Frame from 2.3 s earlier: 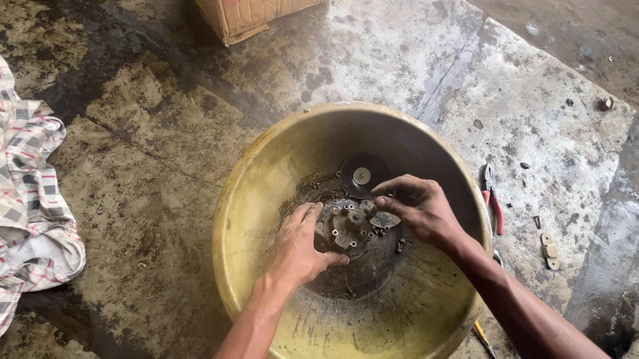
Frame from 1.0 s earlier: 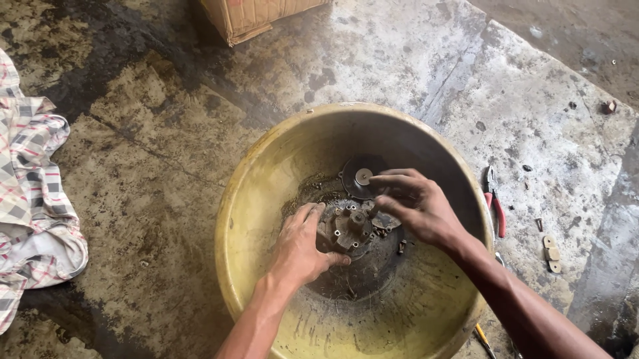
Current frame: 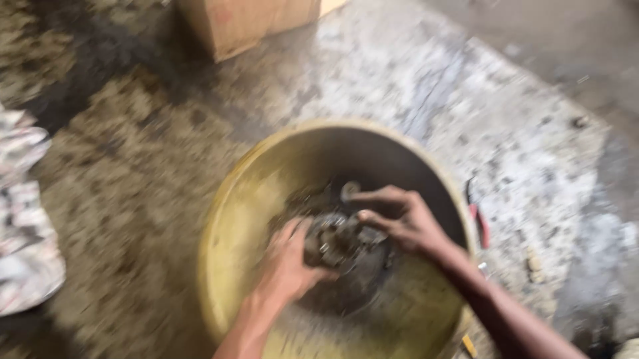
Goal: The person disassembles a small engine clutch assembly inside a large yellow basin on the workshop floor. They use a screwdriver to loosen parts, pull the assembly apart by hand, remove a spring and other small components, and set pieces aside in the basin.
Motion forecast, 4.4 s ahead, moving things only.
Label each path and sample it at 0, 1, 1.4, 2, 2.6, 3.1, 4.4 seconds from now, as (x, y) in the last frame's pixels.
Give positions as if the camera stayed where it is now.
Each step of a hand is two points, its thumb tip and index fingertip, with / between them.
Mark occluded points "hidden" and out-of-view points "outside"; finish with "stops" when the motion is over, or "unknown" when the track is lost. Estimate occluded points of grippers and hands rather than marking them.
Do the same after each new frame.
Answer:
T-handle socket wrench: (363, 213) (363, 212) (363, 213) (363, 211) (366, 215) (379, 191) (327, 206)
right hand: (363, 214)/(353, 200) (362, 215)/(349, 204) (361, 215)/(350, 202) (356, 218)/(345, 203) (371, 226)/(351, 225) (364, 200)/(357, 194) (319, 211)/(345, 218)

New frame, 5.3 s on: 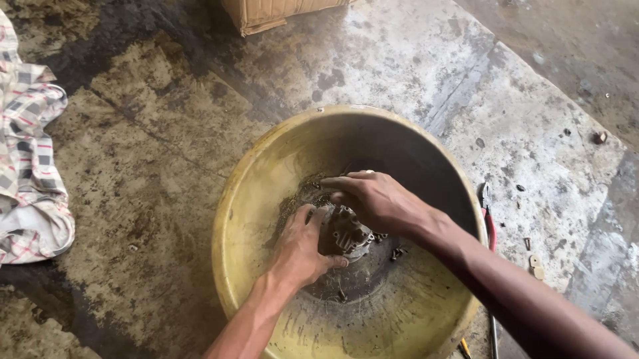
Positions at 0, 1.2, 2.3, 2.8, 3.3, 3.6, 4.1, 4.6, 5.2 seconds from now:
left hand: (348, 271)/(322, 208) (348, 269)/(295, 203) (347, 270)/(297, 203) (345, 269)/(296, 203) (346, 269)/(296, 201) (352, 251)/(309, 185) (340, 203)/(335, 166) (342, 209)/(337, 172) (338, 206)/(329, 160)
right hand: (334, 200)/(327, 189) (348, 206)/(336, 188) (354, 204)/(339, 185) (357, 207)/(338, 186) (345, 206)/(332, 192) (355, 202)/(337, 185) (337, 202)/(335, 185) (335, 209)/(330, 196) (347, 208)/(330, 194)

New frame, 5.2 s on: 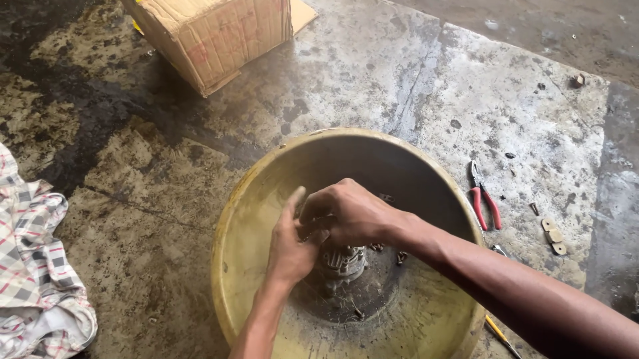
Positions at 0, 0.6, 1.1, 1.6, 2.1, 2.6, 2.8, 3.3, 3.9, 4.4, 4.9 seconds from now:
T-handle socket wrench: (321, 220) (316, 220) (317, 225) (319, 224) (320, 218) (404, 209) (419, 213) (467, 240) (492, 264) (502, 327) (502, 327)
round metal housing cover: (341, 247) (341, 247) (341, 247) (341, 247) (341, 247) (341, 247) (343, 238) (321, 215) (311, 271) (340, 279) (344, 290)
small coil spring: hidden hidden hidden hidden hidden hidden hidden hidden (313, 269) (304, 271) (295, 272)
left hand: (319, 230)/(300, 189) (321, 228)/(309, 203) (320, 234)/(309, 193) (318, 225)/(314, 205) (324, 242)/(315, 209) (339, 244)/(341, 213) (364, 255)/(346, 207) (340, 219)/(331, 205) (286, 252)/(314, 252) (329, 260)/(338, 261) (336, 265)/(356, 270)
right hand: (323, 231)/(304, 223) (316, 233)/(308, 222) (321, 234)/(305, 226) (309, 230)/(314, 219) (321, 213)/(314, 208) (417, 195)/(410, 187) (429, 200)/(422, 190) (484, 229)/(476, 214) (490, 273)/(484, 267) (347, 276)/(356, 259) (345, 307)/(348, 279)

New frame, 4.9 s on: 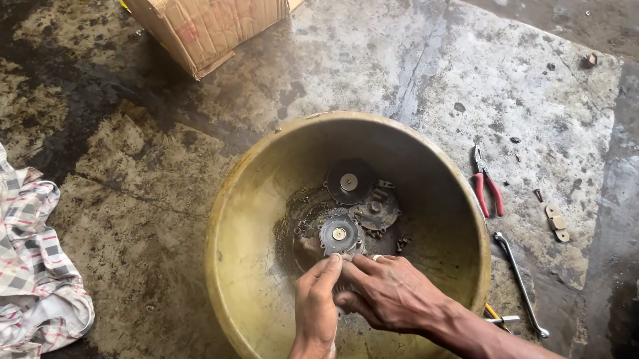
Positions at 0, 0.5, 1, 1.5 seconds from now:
round metal housing cover: (339, 281) (278, 266) (323, 273) (327, 268)
small coil spring: (289, 263) (279, 264) (328, 270) (400, 224)
left hand: (331, 255)/(352, 260) (253, 247)/(274, 233) (292, 252)/(324, 244) (348, 261)/(327, 232)
right hand: (340, 298)/(343, 270) (408, 232)/(418, 251) (350, 272)/(351, 251) (397, 238)/(403, 213)

